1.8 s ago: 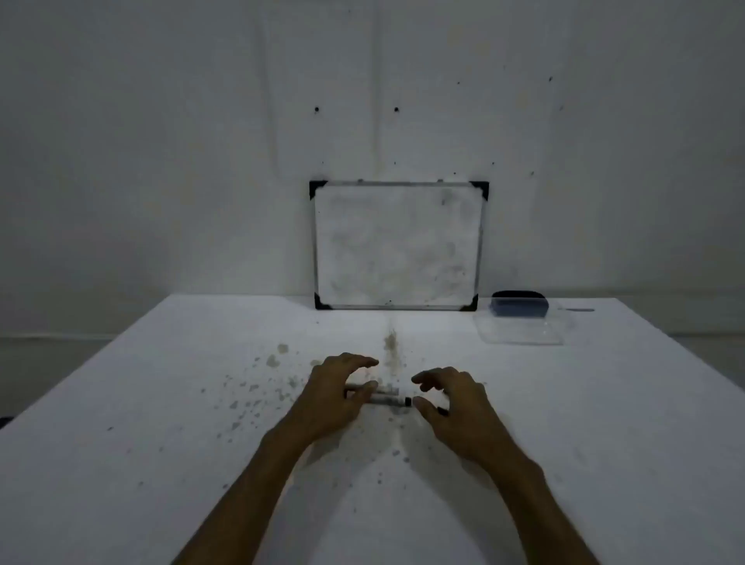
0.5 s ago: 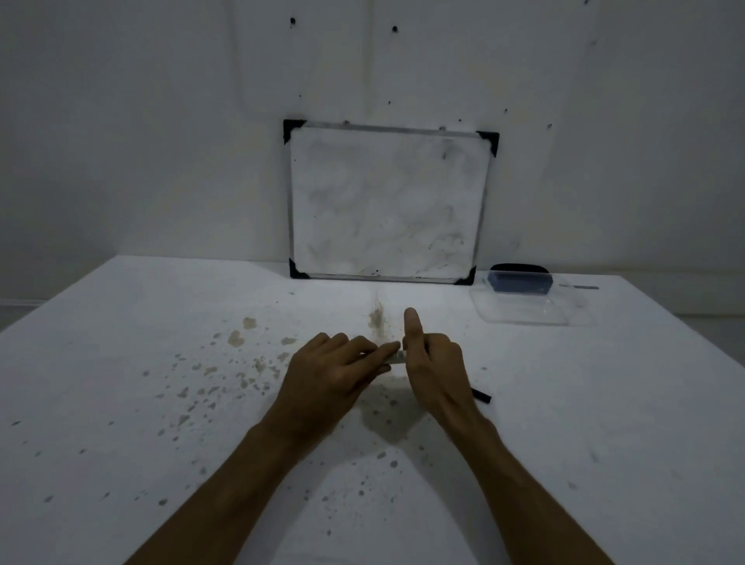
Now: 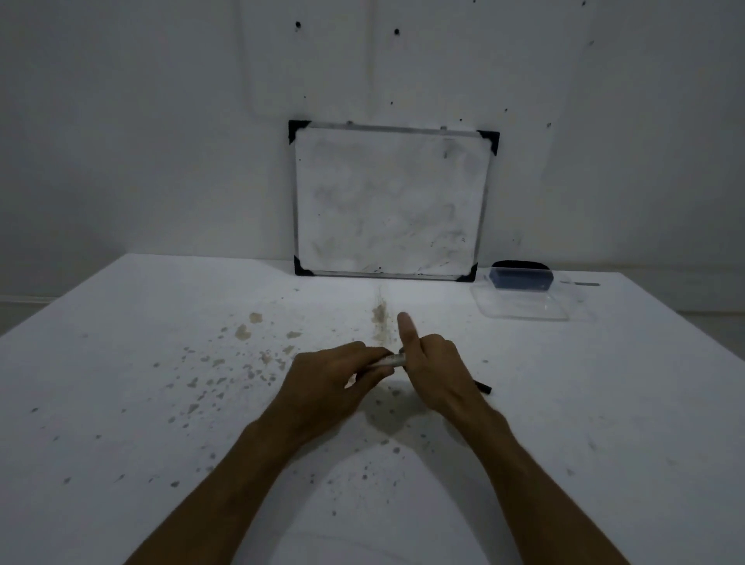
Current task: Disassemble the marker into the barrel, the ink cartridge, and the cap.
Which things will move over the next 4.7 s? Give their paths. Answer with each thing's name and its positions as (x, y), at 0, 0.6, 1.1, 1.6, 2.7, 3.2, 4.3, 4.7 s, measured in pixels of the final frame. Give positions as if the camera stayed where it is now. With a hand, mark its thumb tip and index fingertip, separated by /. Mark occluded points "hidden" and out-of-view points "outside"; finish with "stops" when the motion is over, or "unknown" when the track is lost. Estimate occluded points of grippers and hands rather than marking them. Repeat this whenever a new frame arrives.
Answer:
white marker barrel with black tip cap: (375, 365) (368, 370) (349, 368) (324, 326) (335, 334) (363, 342) (288, 320) (320, 339)
small whitish marker end cap: hidden hidden (421, 348) (397, 368) (378, 377) stops
black ink cartridge: hidden hidden hidden hidden hidden (418, 370) (375, 319) (393, 308)
left hand: (390, 368)/(391, 350) (385, 370)/(390, 348) (361, 348)/(375, 369) (328, 328)/(335, 315) (354, 324)/(368, 330) (381, 337)/(394, 350) (302, 297)/(323, 320) (330, 325)/(333, 343)
right hand: (400, 317)/(411, 375) (401, 318)/(406, 374) (430, 312)/(424, 360) (373, 373)/(381, 365) (426, 303)/(386, 317) (441, 314)/(383, 312) (402, 319)/(392, 319) (418, 315)/(410, 316)

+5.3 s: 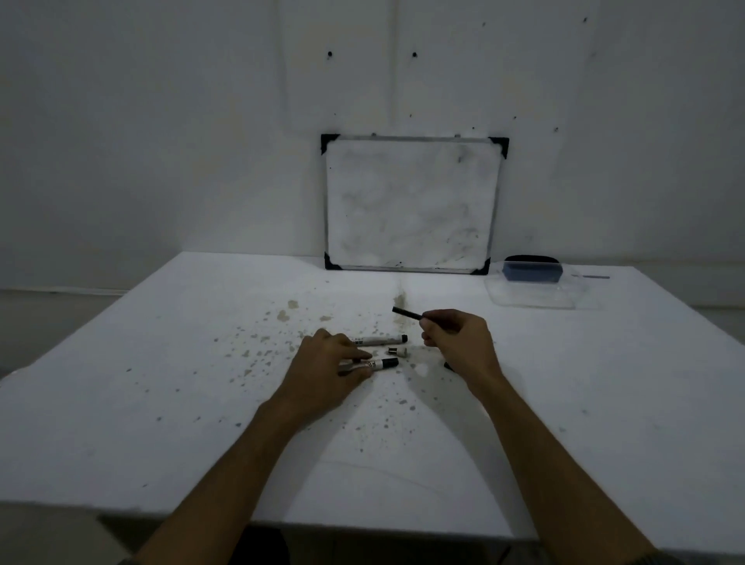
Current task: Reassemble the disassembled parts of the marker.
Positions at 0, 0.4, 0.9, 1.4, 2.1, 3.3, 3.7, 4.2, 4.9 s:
white marker barrel with black tip cap: (361, 366) (414, 354) (414, 354) (414, 354) (414, 354) (380, 366) (385, 367) (376, 329) (390, 342)
black ink cartridge: (413, 316) (528, 317) (553, 271) (520, 283) (525, 301) stops
black ink cartridge: (474, 373) (474, 373) (474, 373) (474, 373) hidden (465, 374) (451, 354) (425, 317) (430, 325)
left hand: (374, 365)/(371, 351) (468, 310)/(469, 297) (498, 314)/(484, 293) (497, 312)/(486, 291) (422, 309)/(422, 304) (394, 329)/(408, 342) (397, 331)/(403, 357) (384, 319)/(391, 314) (403, 343)/(408, 324)
right hand: (425, 321)/(425, 317) (535, 323)/(535, 319) (560, 275)/(559, 273) (526, 287)/(531, 282) (441, 344)/(439, 339) (476, 376)/(483, 362) (465, 366)/(466, 362) (440, 302)/(439, 298) (447, 313)/(447, 312)

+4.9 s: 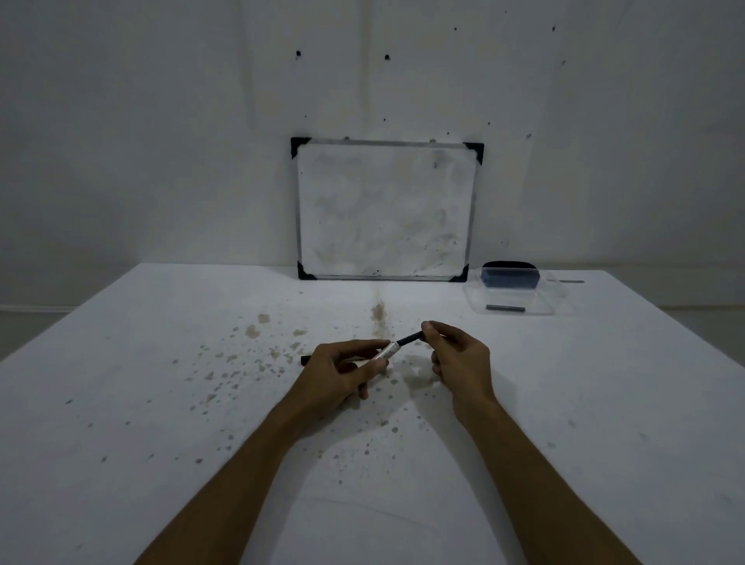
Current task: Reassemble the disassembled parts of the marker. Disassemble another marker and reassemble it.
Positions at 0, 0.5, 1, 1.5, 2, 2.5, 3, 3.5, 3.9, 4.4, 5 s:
white marker barrel with black tip cap: (370, 366) (373, 366) (367, 357) (346, 350) (364, 366) (360, 367) (357, 349) (357, 299) (348, 295) stops
white marker barrel with black tip cap: (312, 360) (312, 360) (312, 360) (312, 360) (312, 360) (312, 360) (312, 360) (312, 360) (312, 360) (312, 360) (357, 346)
small whitish marker end cap: hidden hidden hidden (377, 367) (398, 347) (388, 347) (355, 297) (339, 272) (320, 293) stops
black ink cartridge: (411, 338) (411, 339) (388, 336) hidden hidden hidden hidden hidden hidden hidden hidden
left hand: (383, 359)/(388, 337) (383, 359)/(390, 341) (375, 351)/(382, 333) (356, 339)/(359, 326) (378, 363)/(382, 343) (368, 355)/(380, 361) (352, 317)/(366, 319) (327, 296)/(328, 301) (315, 322)/(309, 305) (321, 317)/(319, 307) (362, 360)/(358, 333)
right hand: (428, 324)/(429, 323) (426, 324)/(430, 320) (398, 336)/(392, 328) (379, 363)/(383, 355) (406, 342)/(397, 336) (397, 343)/(389, 338) (373, 339)/(383, 328) (360, 304)/(365, 301) (355, 292)/(354, 288) (360, 315)/(359, 310) (370, 345)/(371, 341)

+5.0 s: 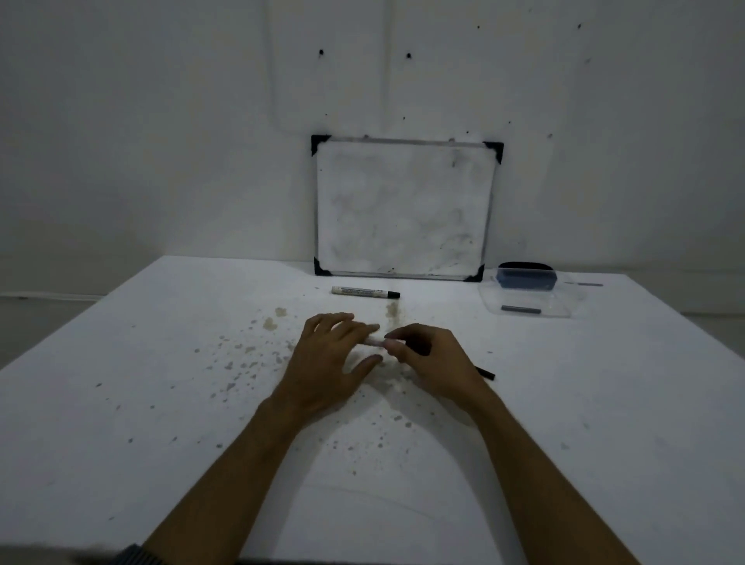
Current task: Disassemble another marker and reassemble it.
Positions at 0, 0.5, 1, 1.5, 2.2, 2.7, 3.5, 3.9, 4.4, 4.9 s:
white marker barrel with black tip cap: (372, 341) (380, 358) (385, 365) (381, 363) (377, 360) (347, 323) (357, 317) (392, 321) (364, 334) (400, 314)
left hand: (377, 355)/(374, 329) (392, 353)/(394, 349) (392, 342)/(393, 383) (392, 353)/(402, 355) (390, 353)/(397, 351) (350, 314)/(362, 319) (342, 306)/(357, 309) (374, 319)/(386, 321) (331, 322)/(372, 320) (357, 321)/(385, 330)
right hand: (386, 341)/(386, 337) (410, 318)/(409, 371) (417, 318)/(405, 351) (411, 320)/(405, 363) (412, 323)/(407, 363) (389, 328)/(399, 333) (367, 330)/(379, 317) (403, 307)/(387, 318) (353, 335)/(357, 333) (392, 308)/(387, 313)

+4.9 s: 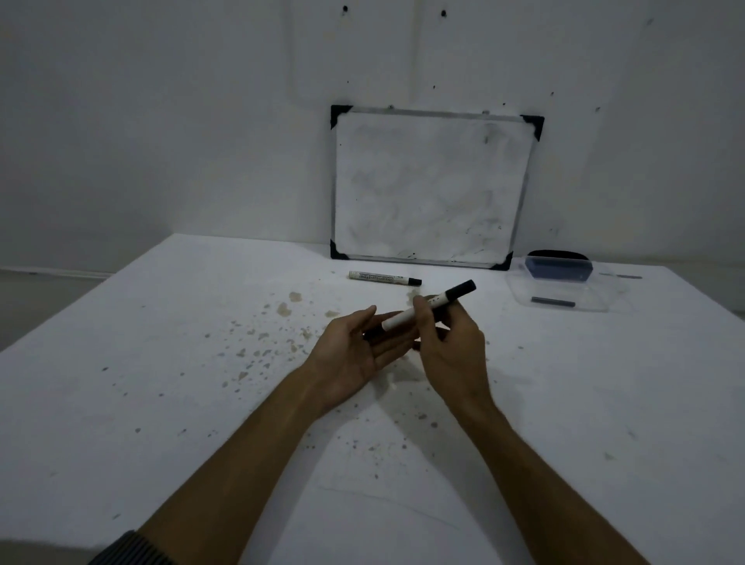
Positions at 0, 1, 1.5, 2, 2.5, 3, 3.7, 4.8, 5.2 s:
white marker barrel with black tip cap: (428, 304) (533, 353) (537, 362) (537, 362) (537, 362) (503, 354) (386, 345) (389, 351) (394, 352)
black ink cartridge: (468, 365) (468, 365) (468, 365) (468, 365) (468, 365) (468, 365) (455, 360) (449, 334) (435, 340)
black ink cartridge: (372, 332) (503, 334) (584, 258) (567, 292) stops
left hand: (379, 310)/(410, 321) (488, 329)/(490, 328) (573, 262)/(570, 258) (564, 288)/(557, 284) (556, 299)/(549, 290) (497, 369)/(505, 334) (399, 339)/(399, 337) (405, 353)/(407, 336) (407, 344)/(413, 339)
right hand: (421, 298)/(414, 303) (525, 350)/(533, 350) (615, 332)/(628, 321) (610, 331)/(626, 317) (565, 353)/(580, 342) (537, 368)/(532, 364) (464, 366)/(473, 366) (471, 328)/(459, 309) (442, 329)/(427, 315)

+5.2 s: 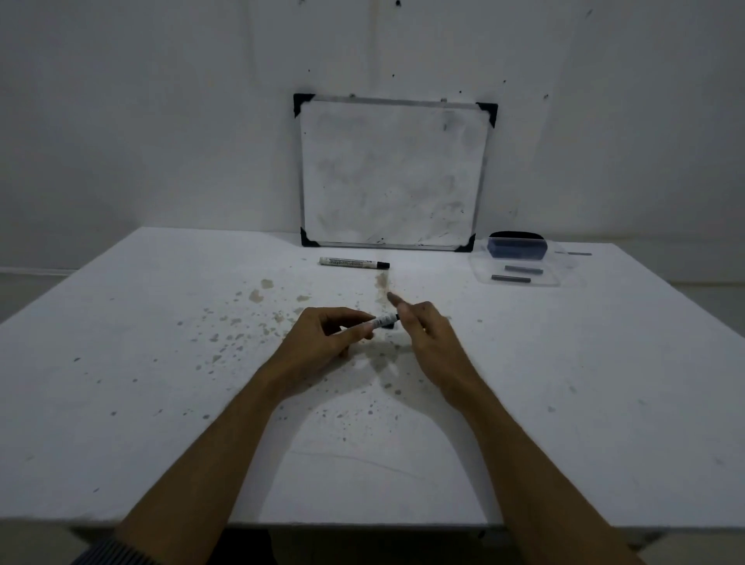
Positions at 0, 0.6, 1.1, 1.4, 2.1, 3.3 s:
white marker barrel with black tip cap: (361, 328) (348, 307) (355, 324) (354, 324) (355, 325) (360, 275)
small black marker end cap: (389, 326) (388, 316) (395, 308) (397, 308) (390, 311) (326, 251)
left hand: (370, 320)/(377, 315) (352, 303)/(354, 293) (369, 326)/(368, 309) (370, 330)/(369, 311) (359, 314)/(363, 333) (351, 266)/(355, 269)
right hand: (403, 304)/(390, 293) (392, 317)/(387, 311) (410, 306)/(399, 299) (410, 303)/(400, 296) (398, 310)/(391, 301) (365, 277)/(372, 274)

